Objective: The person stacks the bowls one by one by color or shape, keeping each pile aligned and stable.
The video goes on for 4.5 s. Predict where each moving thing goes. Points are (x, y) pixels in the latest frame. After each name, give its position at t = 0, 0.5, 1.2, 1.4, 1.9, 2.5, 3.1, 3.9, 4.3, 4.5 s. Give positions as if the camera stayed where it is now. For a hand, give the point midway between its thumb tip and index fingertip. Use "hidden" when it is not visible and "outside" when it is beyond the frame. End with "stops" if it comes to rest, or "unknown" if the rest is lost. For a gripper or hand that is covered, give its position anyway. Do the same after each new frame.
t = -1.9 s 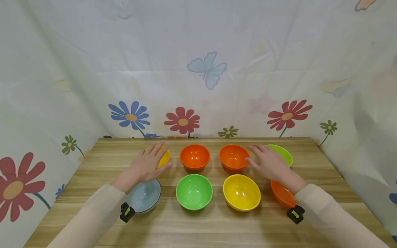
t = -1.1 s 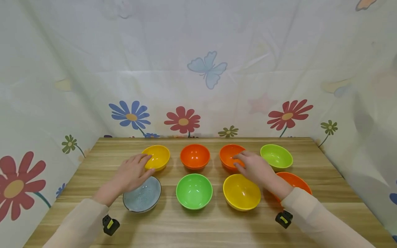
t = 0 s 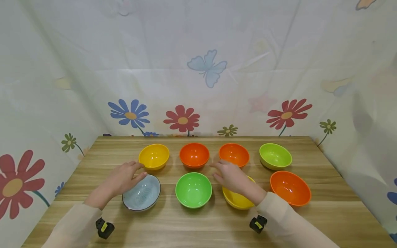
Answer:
left hand: (151, 169) (151, 172) (150, 175) (149, 175) (147, 176) (147, 177) (145, 177) stops
right hand: (214, 169) (208, 170) (207, 171) (208, 174) (208, 176) stops

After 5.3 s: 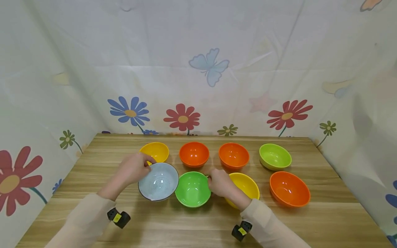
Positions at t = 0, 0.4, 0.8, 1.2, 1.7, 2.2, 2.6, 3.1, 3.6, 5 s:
blue-gray ceramic bowl: (158, 182) (168, 178) (181, 178) (189, 181) (191, 184) (190, 185) (191, 187) stops
left hand: (157, 166) (167, 161) (179, 161) (185, 164) (188, 168) (188, 169) (189, 170) stops
right hand: (209, 176) (209, 176) (210, 177) (210, 178) (209, 179) (208, 174) (208, 170) (206, 168) (205, 171) (206, 173)

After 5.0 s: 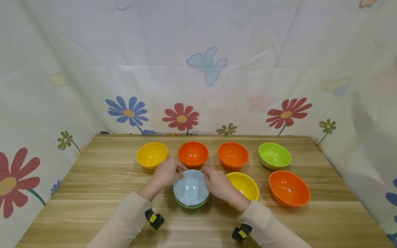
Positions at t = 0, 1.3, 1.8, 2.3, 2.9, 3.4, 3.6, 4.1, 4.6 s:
left hand: (189, 172) (187, 170) (181, 172) (179, 175) (181, 178) stops

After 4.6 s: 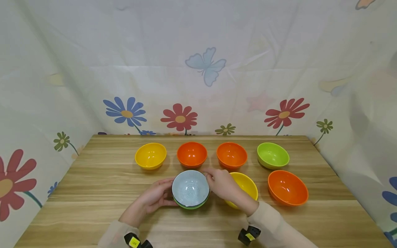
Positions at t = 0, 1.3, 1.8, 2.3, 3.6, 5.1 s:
right hand: (206, 172) (218, 174) (227, 176) (239, 176) (250, 179) (251, 178)

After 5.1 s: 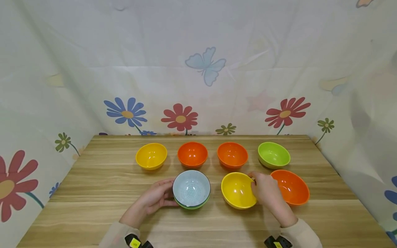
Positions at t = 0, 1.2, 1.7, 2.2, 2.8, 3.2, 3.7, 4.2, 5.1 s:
yellow plastic bowl: (239, 191) (236, 186) (233, 179) (227, 173) (216, 169) (209, 169) (201, 173) (197, 178) (192, 183)
right hand: (252, 178) (247, 171) (244, 164) (239, 158) (229, 154) (222, 154) (214, 156) (210, 161) (204, 166)

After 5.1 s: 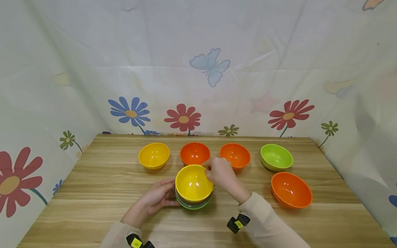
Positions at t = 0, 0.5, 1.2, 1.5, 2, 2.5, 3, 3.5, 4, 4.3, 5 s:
right hand: (207, 166) (206, 168) (206, 168) (205, 168) (205, 168) (205, 168) (205, 169) (204, 169) (210, 171) (216, 175) (235, 181)

